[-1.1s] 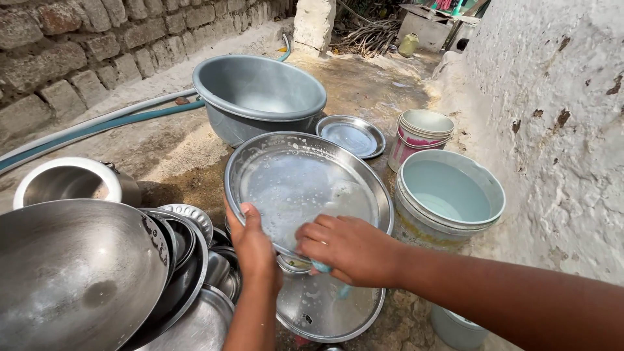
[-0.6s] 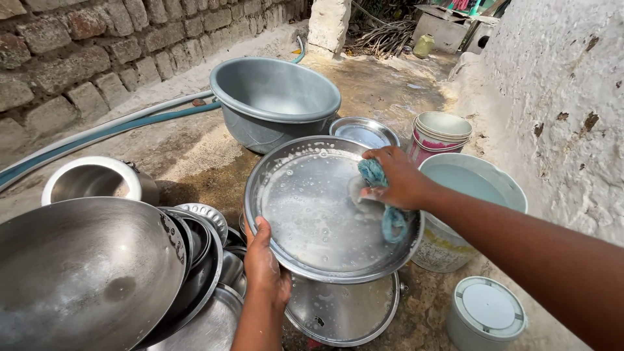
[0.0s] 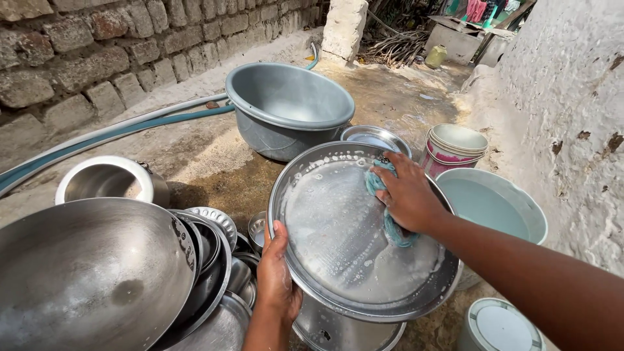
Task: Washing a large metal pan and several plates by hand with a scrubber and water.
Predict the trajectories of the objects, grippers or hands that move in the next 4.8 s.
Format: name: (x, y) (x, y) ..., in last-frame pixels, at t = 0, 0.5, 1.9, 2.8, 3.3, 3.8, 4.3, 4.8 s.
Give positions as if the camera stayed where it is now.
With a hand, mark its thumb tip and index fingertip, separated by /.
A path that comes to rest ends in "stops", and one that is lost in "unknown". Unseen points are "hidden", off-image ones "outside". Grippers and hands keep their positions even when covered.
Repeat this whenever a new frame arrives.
large round steel plate: (361, 230) (329, 214) (364, 211) (343, 196) (359, 222) (327, 216) (346, 221) (353, 249)
blue cloth and steel wool scrubber: (385, 195) (336, 268) (355, 292) (413, 244) (357, 198) (373, 199) (398, 196) (314, 205)
left hand: (273, 217)/(285, 210) (251, 214)/(256, 198) (347, 243)/(346, 175) (368, 240)/(340, 226) (283, 190)/(288, 221) (245, 207)/(275, 215) (278, 203)/(296, 238) (313, 211)/(304, 234)
right hand: (375, 193)/(367, 167) (349, 295)/(329, 281) (364, 257)/(347, 262) (400, 221)/(395, 228) (337, 204)/(364, 171) (375, 188)/(379, 176) (397, 180)/(405, 171) (310, 196)/(303, 185)

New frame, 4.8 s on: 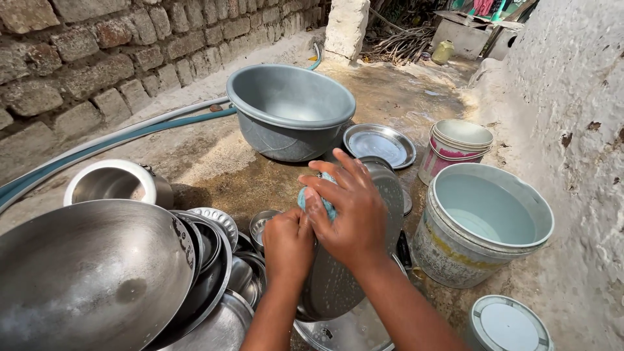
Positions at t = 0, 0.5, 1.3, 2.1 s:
large round steel plate: (356, 244) (347, 233) (338, 232) (336, 217)
blue cloth and steel wool scrubber: (314, 198) (414, 203) (406, 208) (410, 222)
left hand: (315, 206)/(307, 229) (302, 190)/(299, 217) (293, 186)/(275, 223) (264, 184)/(277, 204)
right hand: (309, 190)/(302, 179) (419, 161)/(410, 168) (418, 168)/(407, 174) (424, 177)/(412, 177)

